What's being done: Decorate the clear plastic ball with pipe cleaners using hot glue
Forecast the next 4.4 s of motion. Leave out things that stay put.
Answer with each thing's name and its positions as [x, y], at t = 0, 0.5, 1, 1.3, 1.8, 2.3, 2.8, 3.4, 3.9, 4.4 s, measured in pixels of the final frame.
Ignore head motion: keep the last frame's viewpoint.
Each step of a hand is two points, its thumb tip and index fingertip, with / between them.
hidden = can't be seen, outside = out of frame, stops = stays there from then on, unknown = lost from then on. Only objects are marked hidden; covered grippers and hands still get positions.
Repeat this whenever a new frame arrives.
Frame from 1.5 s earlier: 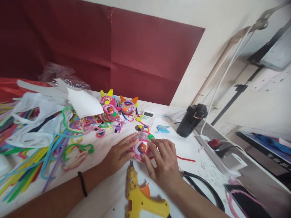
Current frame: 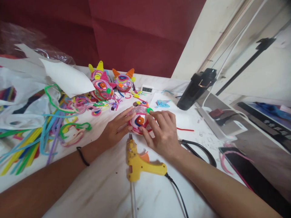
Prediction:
left hand: [132, 127]/[137, 114] [129, 127]/[135, 114] [129, 127]/[134, 114] [128, 127]/[134, 115] [129, 127]/[134, 115] [129, 127]/[134, 114] [129, 127]/[132, 116] [126, 124]/[130, 112] stops
right hand: [142, 127]/[145, 118] [142, 126]/[143, 118] [142, 126]/[142, 117] [141, 126]/[143, 118] [141, 126]/[142, 118] [141, 127]/[143, 117] [141, 126]/[143, 118] [140, 127]/[142, 119] [139, 128]/[141, 119] [151, 120]/[146, 113]

